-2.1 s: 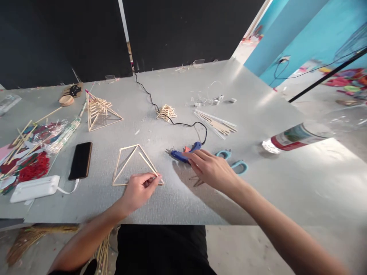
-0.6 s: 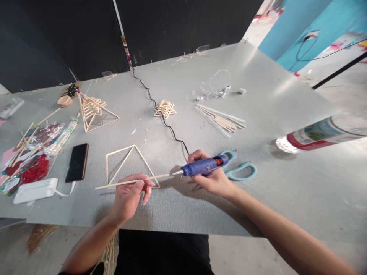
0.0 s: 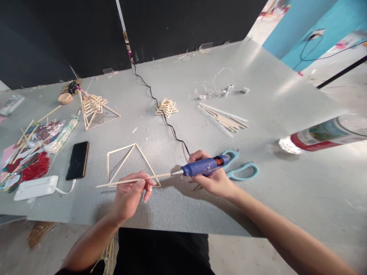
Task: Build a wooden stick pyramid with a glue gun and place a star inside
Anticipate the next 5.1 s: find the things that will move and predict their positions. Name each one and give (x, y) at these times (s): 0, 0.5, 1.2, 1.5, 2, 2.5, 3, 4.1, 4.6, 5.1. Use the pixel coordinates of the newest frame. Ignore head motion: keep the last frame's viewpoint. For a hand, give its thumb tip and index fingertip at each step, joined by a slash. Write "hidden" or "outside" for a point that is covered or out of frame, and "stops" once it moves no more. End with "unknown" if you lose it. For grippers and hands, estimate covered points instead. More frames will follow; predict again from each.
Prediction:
blue hot glue gun: (202, 166) (202, 166) (201, 166) (200, 166) (177, 147) (180, 149) stops
long wooden stick: (134, 180) (134, 180) (134, 181) (135, 181) (88, 193) (146, 170) (160, 159) stops
left hand: (143, 181)/(148, 178) (143, 181)/(147, 177) (143, 181)/(148, 178) (143, 183)/(149, 180) (120, 191)/(129, 188) (154, 192)/(153, 194) (159, 183)/(158, 190) stops
right hand: (190, 174)/(191, 166) (189, 175)/(191, 166) (188, 174)/(192, 167) (189, 172)/(191, 166) (192, 151)/(181, 145) (144, 190)/(141, 186) (156, 176)/(155, 177) (154, 179)/(154, 181) stops

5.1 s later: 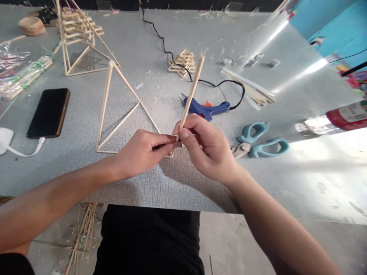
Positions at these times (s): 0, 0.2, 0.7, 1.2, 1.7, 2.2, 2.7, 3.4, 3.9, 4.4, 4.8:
long wooden stick: (189, 102) (190, 103) (190, 104) (177, 119) (154, 125) (148, 124) (149, 128) (150, 126) (150, 126) (151, 127) (145, 121)
left hand: (177, 145)/(173, 157) (178, 146)/(172, 157) (180, 147)/(174, 158) (159, 152)/(156, 152) (106, 73)/(121, 61) (111, 79)/(125, 66) (118, 85)/(136, 70) (121, 88)/(141, 72) (122, 89)/(142, 74) (120, 87)/(141, 74) (123, 92)/(141, 82)
right hand: (180, 132)/(176, 138) (180, 133)/(176, 139) (180, 135)/(176, 140) (174, 134)/(168, 138) (158, 133)/(152, 138) (153, 130)/(147, 136) (153, 134)/(146, 135) (154, 132)/(147, 135) (154, 133)/(146, 135) (154, 136)/(148, 137) (154, 136)/(149, 138)

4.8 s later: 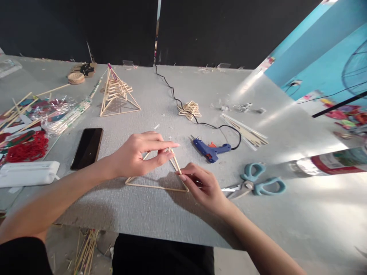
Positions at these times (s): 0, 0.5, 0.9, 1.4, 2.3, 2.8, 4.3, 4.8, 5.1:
long wooden stick: (179, 170) (179, 170) (178, 167) (177, 163) (179, 163) (178, 163) (180, 152) (183, 152) (185, 152)
left hand: (171, 156)/(181, 148) (171, 154)/(181, 149) (171, 155)/(180, 149) (170, 156)/(179, 144) (170, 153)/(179, 142) (169, 153)/(181, 141) (170, 153)/(177, 147) (170, 149)/(177, 149) (167, 149)/(176, 147)
right hand: (182, 177)/(177, 179) (181, 177)/(176, 176) (181, 176)/(177, 175) (181, 173)/(175, 171) (184, 176)/(176, 172) (184, 174)/(176, 171) (182, 151)/(175, 140) (175, 142)/(171, 142) (175, 141)/(174, 143)

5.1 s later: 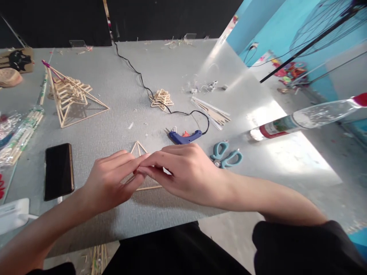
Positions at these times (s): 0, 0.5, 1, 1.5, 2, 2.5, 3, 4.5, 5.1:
long wooden stick: (156, 176) (159, 177) (157, 180) (153, 181) (155, 184) (152, 181) stops
left hand: (140, 169)/(148, 166) (145, 170)/(150, 158) (146, 173)/(150, 159) (144, 174)/(150, 160) (143, 173)/(149, 166) (144, 172)/(148, 166) (146, 176)/(150, 163) (145, 176)/(149, 162) (146, 176)/(149, 159)
right hand: (144, 168)/(145, 166) (156, 162)/(159, 163) (149, 169)/(145, 176) (148, 167)/(144, 169) (151, 173)/(151, 172) (155, 173)/(150, 165) (153, 177)/(149, 176) (152, 178)/(149, 176) (151, 180)/(148, 175)

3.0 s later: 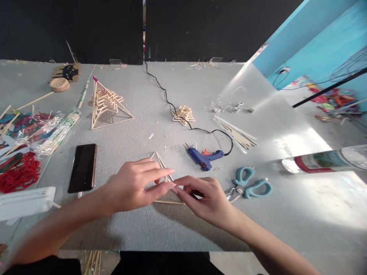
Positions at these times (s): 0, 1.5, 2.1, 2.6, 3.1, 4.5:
right hand: (175, 189)/(171, 188) (174, 189)/(171, 187) (173, 191)/(170, 186) (175, 190)/(171, 189) (176, 190)/(172, 189) (217, 167)/(199, 153)

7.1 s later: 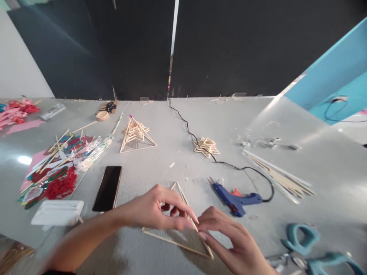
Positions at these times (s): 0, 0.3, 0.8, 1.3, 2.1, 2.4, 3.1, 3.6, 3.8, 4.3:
blue hot glue gun: (235, 202) (235, 202) (235, 202) (235, 202) (235, 202) (230, 198) (232, 196) (295, 199) (268, 207) (243, 229)
long wooden stick: (201, 236) (202, 236) (202, 237) (203, 238) (203, 236) (203, 238) (205, 239) (203, 240) (205, 242) (206, 242)
left hand: (193, 230)/(197, 223) (195, 231)/(196, 225) (195, 232)/(196, 225) (197, 235)/(197, 227) (194, 228)/(194, 224) (193, 227)/(194, 225) (191, 223)/(195, 225) (191, 225)/(196, 223) stops
right hand: (201, 230)/(198, 233) (201, 232)/(197, 234) (202, 233)/(198, 235) (201, 234)/(198, 236) (237, 207)/(227, 197) (253, 204)/(228, 186) (249, 203)/(233, 191) (261, 191)/(253, 198) (237, 198)/(239, 206) (209, 232)/(219, 223)

